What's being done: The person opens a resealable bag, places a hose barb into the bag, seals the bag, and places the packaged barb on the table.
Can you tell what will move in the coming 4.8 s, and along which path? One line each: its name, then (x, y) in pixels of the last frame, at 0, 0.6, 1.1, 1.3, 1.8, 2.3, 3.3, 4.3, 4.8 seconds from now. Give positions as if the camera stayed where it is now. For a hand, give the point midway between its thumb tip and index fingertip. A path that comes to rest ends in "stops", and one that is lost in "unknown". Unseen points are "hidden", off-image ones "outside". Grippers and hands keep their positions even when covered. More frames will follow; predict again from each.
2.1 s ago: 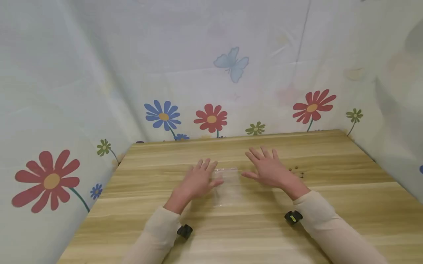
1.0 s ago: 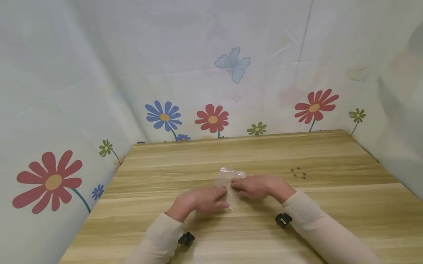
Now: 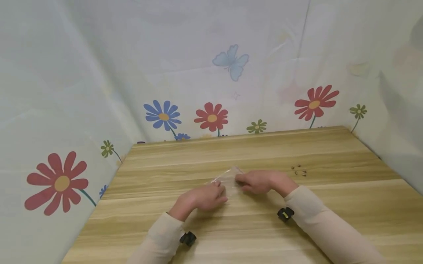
clear resealable plastic bag: (229, 183) (230, 186) (232, 185) (235, 185) (235, 186) (241, 183) (230, 190) (230, 188) (232, 187)
left hand: (221, 195) (217, 190) (217, 183) (216, 180) (219, 184) (227, 184) (232, 176) (232, 176) (229, 177)
right hand: (235, 186) (240, 196) (237, 178) (242, 170) (241, 176) (244, 171) (234, 170) (235, 175) (238, 173)

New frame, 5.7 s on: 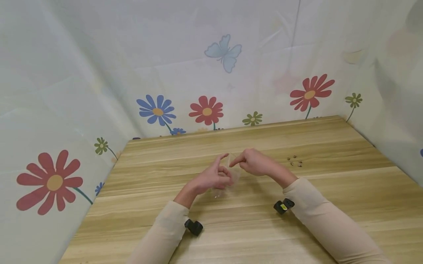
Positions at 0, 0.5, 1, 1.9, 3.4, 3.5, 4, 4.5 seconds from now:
clear resealable plastic bag: (225, 180) (225, 181) (227, 180) (227, 173) stops
right hand: (231, 164) (227, 174) (225, 168) (231, 162) (285, 150) (286, 152) (286, 154) (288, 155)

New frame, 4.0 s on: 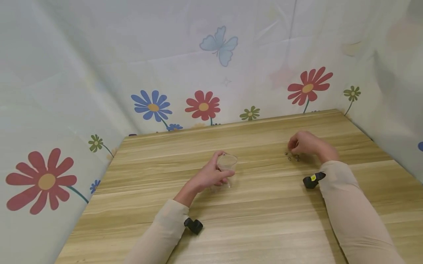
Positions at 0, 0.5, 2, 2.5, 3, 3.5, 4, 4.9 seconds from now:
small metal hose barb: (291, 152) (292, 152) (229, 163) hidden hidden hidden hidden hidden
small metal hose barb: (286, 154) (286, 154) (286, 154) (286, 154) (286, 154) (286, 153) (286, 153) (266, 145)
right hand: (284, 150) (286, 150) (225, 164) (227, 160) (258, 142) (279, 150) (280, 152) (261, 145)

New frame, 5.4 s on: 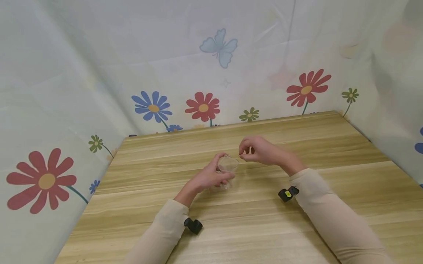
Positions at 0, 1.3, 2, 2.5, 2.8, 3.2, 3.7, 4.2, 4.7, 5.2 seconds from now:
small metal hose barb: (296, 157) (296, 157) hidden hidden hidden (297, 157) (297, 157) (291, 153) (264, 152) (242, 162)
right hand: (236, 156) (231, 160) (272, 152) (281, 154) (285, 155) (292, 156) (292, 157) (284, 152) (259, 153) (240, 160)

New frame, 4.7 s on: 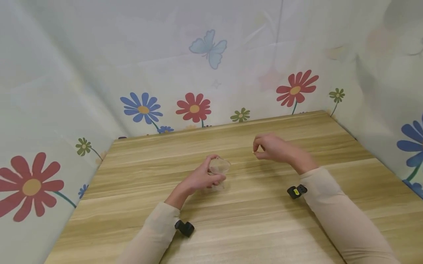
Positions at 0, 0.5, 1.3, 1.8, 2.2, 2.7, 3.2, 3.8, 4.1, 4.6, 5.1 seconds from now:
small metal hose barb: (254, 153) (232, 163) hidden hidden hidden hidden hidden hidden hidden hidden hidden
small metal hose barb: (286, 160) (286, 160) (286, 160) (286, 160) (286, 160) (286, 160) (286, 160) (286, 161) (275, 155) (246, 155) (225, 161)
right hand: (250, 153) (231, 161) (218, 165) (227, 160) (253, 146) (275, 153) (281, 158) (282, 160) (268, 155) (241, 155) (222, 161)

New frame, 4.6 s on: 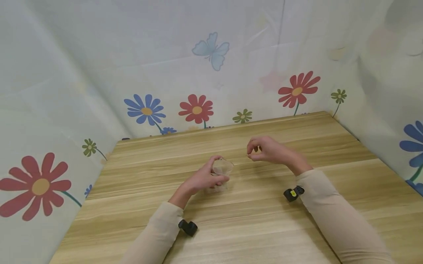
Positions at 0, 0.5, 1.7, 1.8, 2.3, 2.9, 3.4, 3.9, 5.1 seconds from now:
small metal hose barb: (249, 155) (227, 162) hidden hidden hidden hidden hidden hidden hidden
small metal hose barb: (281, 160) (281, 160) (281, 160) (281, 160) (281, 160) (279, 159) (280, 160) (280, 159) (232, 163)
right hand: (244, 156) (224, 161) (235, 161) (241, 159) (265, 153) (275, 157) (279, 159) (276, 158) (229, 161)

